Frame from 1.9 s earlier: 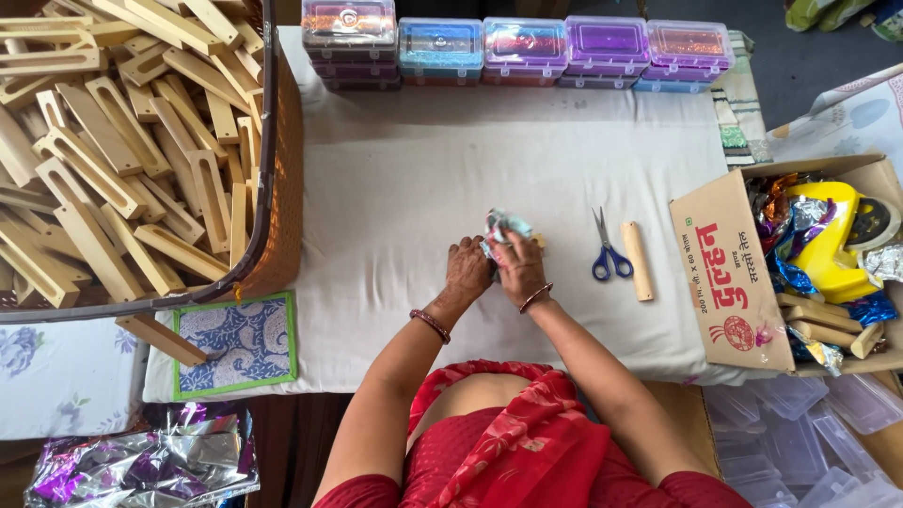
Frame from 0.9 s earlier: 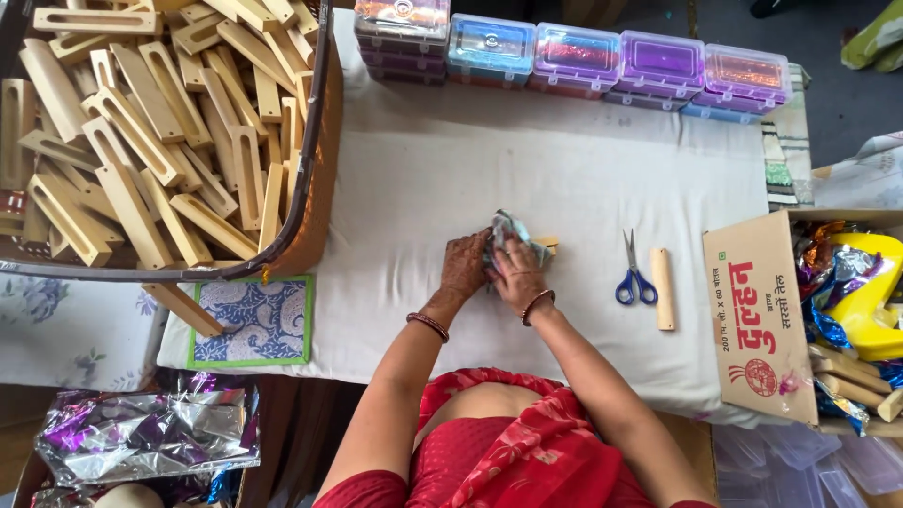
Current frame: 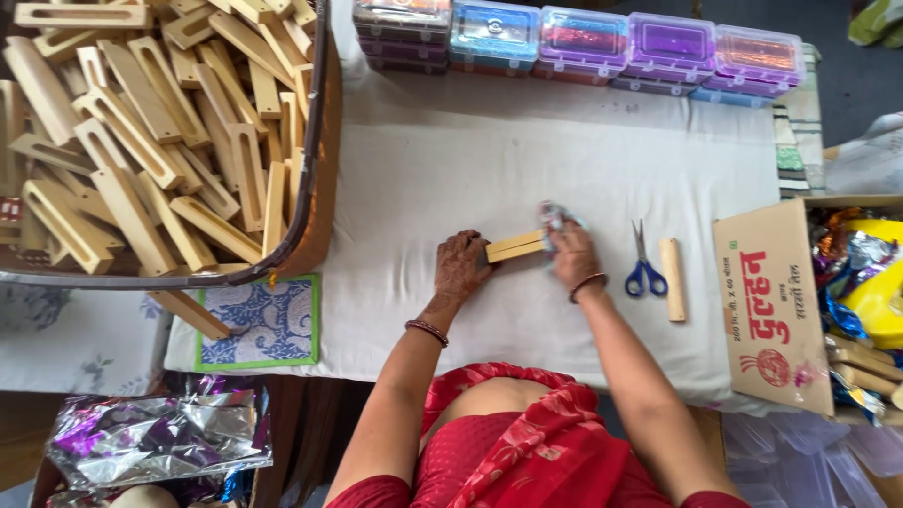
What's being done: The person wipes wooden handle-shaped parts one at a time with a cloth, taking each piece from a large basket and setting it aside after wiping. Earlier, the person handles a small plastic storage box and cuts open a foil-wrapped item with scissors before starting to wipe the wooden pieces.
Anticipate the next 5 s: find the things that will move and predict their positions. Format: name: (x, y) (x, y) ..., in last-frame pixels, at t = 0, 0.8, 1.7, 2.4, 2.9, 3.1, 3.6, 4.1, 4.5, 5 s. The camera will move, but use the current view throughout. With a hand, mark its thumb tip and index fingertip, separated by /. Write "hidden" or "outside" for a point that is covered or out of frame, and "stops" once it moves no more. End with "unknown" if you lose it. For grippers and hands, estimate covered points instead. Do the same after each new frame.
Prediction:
light blue patterned cloth: (557, 223) (574, 219) (505, 238) (510, 236) (585, 198) (530, 208) (562, 200) (559, 212) (502, 225) (560, 219)
slotted wooden handle piece: (512, 243) (522, 239) (528, 243) (530, 242) (526, 237) (525, 234) (520, 233) (514, 234) (525, 231) (533, 227)
slotted wooden handle piece: (516, 251) (524, 249) (532, 250) (534, 249) (532, 252) (529, 243) (522, 242) (517, 243) (527, 240) (537, 236)
left hand: (496, 266)/(486, 242) (502, 265)/(490, 224) (498, 238)/(510, 247) (491, 241)/(503, 252) (506, 245)/(498, 229) (509, 258)/(497, 214) (497, 257)/(485, 235) (491, 259)/(483, 235) (487, 261)/(479, 240) (519, 247)/(513, 221)
right hand: (561, 249)/(551, 229) (563, 235)/(556, 218) (499, 268)/(493, 241) (490, 272)/(490, 238) (577, 224)/(574, 203) (525, 232)/(518, 209) (553, 223)/(550, 207) (552, 240)/(546, 211) (515, 250)/(485, 232) (564, 229)/(565, 211)

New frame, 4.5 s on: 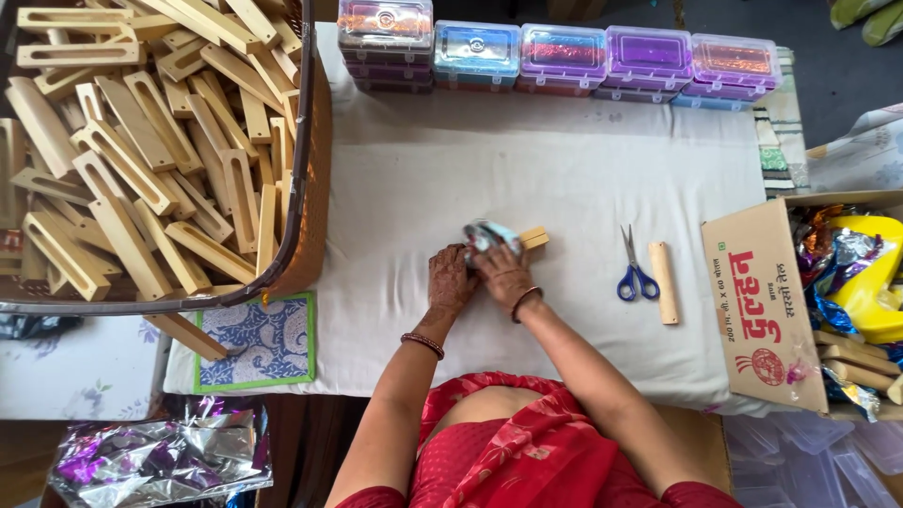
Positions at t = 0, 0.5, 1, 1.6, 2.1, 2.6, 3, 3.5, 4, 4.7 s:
light blue patterned cloth: (491, 237) (548, 227) (514, 229) (497, 234) (496, 236) (557, 205) (520, 232) (497, 237) (489, 236) (512, 233)
slotted wooden handle piece: (514, 241) (521, 237) (506, 254) (515, 247) (512, 246) (515, 239) (497, 249) (515, 238) (515, 240) hidden
slotted wooden handle piece: (516, 250) (525, 246) (510, 263) (520, 255) (516, 253) (520, 246) (500, 258) (518, 247) (519, 248) hidden
left hand: (479, 273)/(469, 253) (508, 258)/(502, 232) (484, 251)/(495, 259) (482, 254)/(495, 256) (485, 251)/(495, 256) (504, 256)/(499, 241) (480, 271)/(468, 249) (478, 269)/(468, 247) (486, 269)/(472, 249) (491, 264)/(479, 220)
right hand: (505, 261)/(475, 245) (553, 237)/(552, 219) (497, 263)/(497, 227) (487, 274)/(479, 240) (501, 262)/(501, 241) (552, 225)/(554, 204) (512, 256)/(513, 224) (497, 276)/(484, 246) (502, 258)/(482, 239) (500, 259)/(490, 243)

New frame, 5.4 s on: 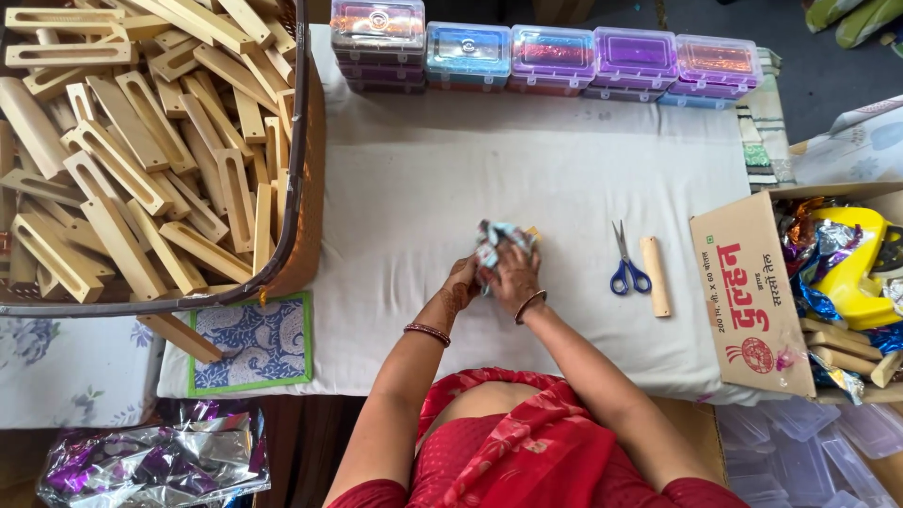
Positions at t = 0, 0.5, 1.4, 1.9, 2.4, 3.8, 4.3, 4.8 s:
light blue patterned cloth: (499, 241) (500, 227) (492, 242) (505, 223) (497, 234) (504, 223) (486, 237) (509, 222)
left hand: (482, 252)/(493, 257) (480, 250)/(494, 249) (476, 246)/(490, 252) (482, 246)/(494, 247) (477, 246)/(489, 249) (457, 231)/(487, 242) (455, 231)/(483, 240) (458, 230)/(491, 240)
right hand: (480, 271)/(482, 242) (505, 250)/(497, 241) (478, 274)/(476, 247) (518, 248)/(513, 224) (504, 250)/(503, 234) (487, 263)/(485, 229) (479, 279)/(481, 250) (498, 264)/(496, 239)

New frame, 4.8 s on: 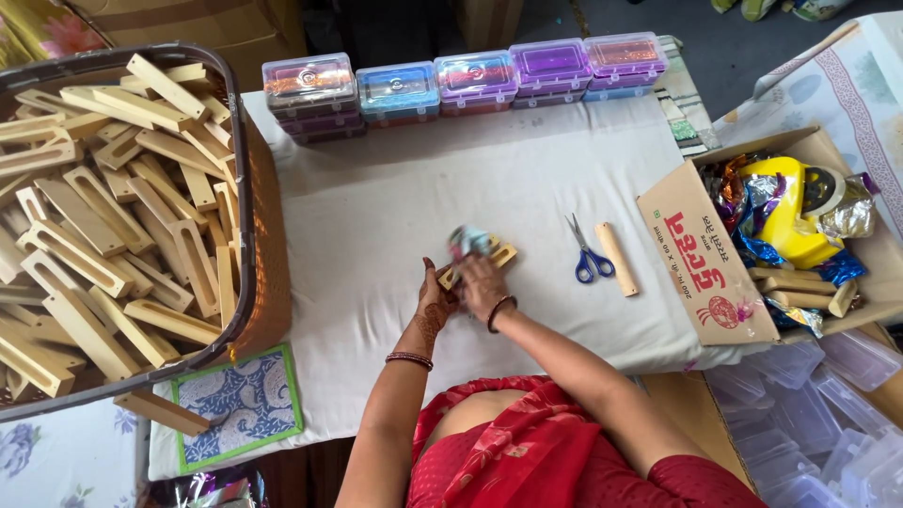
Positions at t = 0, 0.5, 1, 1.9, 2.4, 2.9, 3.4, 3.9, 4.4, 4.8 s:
light blue patterned cloth: (471, 243) (512, 241) (504, 223) (513, 248) (508, 244) (483, 242) (499, 241) (526, 246) (484, 245) (507, 234)
slotted wooden handle piece: (468, 258) (476, 256) (485, 253) (461, 235) (441, 229) (441, 229) (441, 229) (455, 228) (472, 249) (485, 266)
slotted wooden handle piece: (488, 267) (483, 272) (487, 272) (482, 275) (478, 277) (472, 277) (477, 268) (480, 269) (486, 272) (490, 275)
left hand: (423, 259)/(458, 263) (456, 259)/(457, 255) (476, 254)/(481, 245) (462, 265)/(447, 246) (471, 296)/(460, 268) (455, 274)/(463, 277) (463, 285)/(457, 256) (449, 256)/(448, 236) (466, 280)/(461, 270) (475, 286)/(465, 270)
right hand: (469, 285)/(462, 261) (516, 254)/(510, 235) (518, 222)/(516, 211) (527, 252)/(517, 233) (510, 261)/(493, 252) (490, 280)/(475, 253) (499, 279)/(491, 260) (533, 261)/(529, 242) (479, 272)/(483, 254) (509, 255)/(511, 235)

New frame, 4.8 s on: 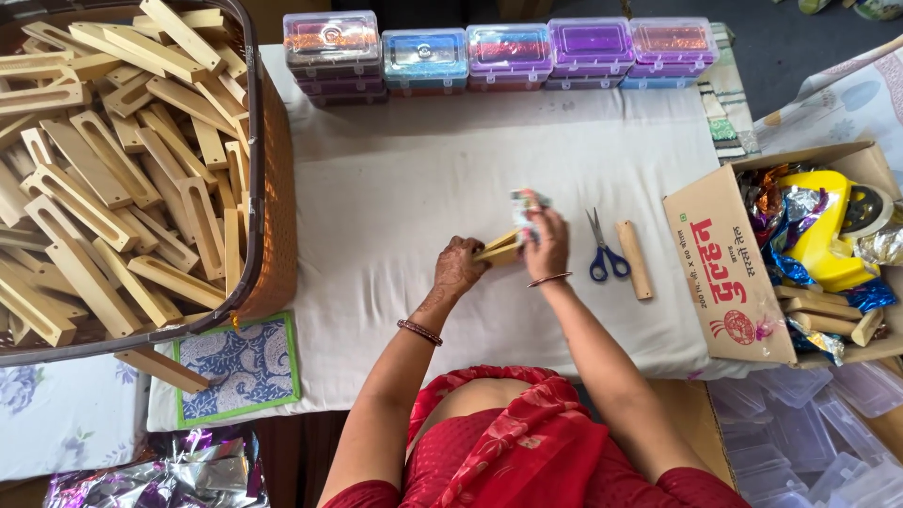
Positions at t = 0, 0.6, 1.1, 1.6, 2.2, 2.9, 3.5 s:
light blue patterned cloth: (528, 212) (529, 212) (523, 222) (481, 252) (487, 245) (555, 216) (533, 203)
slotted wooden handle piece: (505, 253) (498, 265) (495, 264) (512, 259) (516, 256) (526, 244) (507, 253)
left hand: (489, 262)/(479, 245) (483, 277)/(466, 237) (478, 280)/(458, 233) (477, 280)/(455, 240) (479, 281)/(457, 233) (509, 258)/(509, 237) (483, 239)/(498, 242)
right hand: (527, 234)/(531, 213) (524, 225)/(516, 215) (516, 258)/(510, 238) (487, 285)/(472, 268) (495, 273)/(492, 253) (545, 241)/(547, 222) (514, 228)/(526, 196)

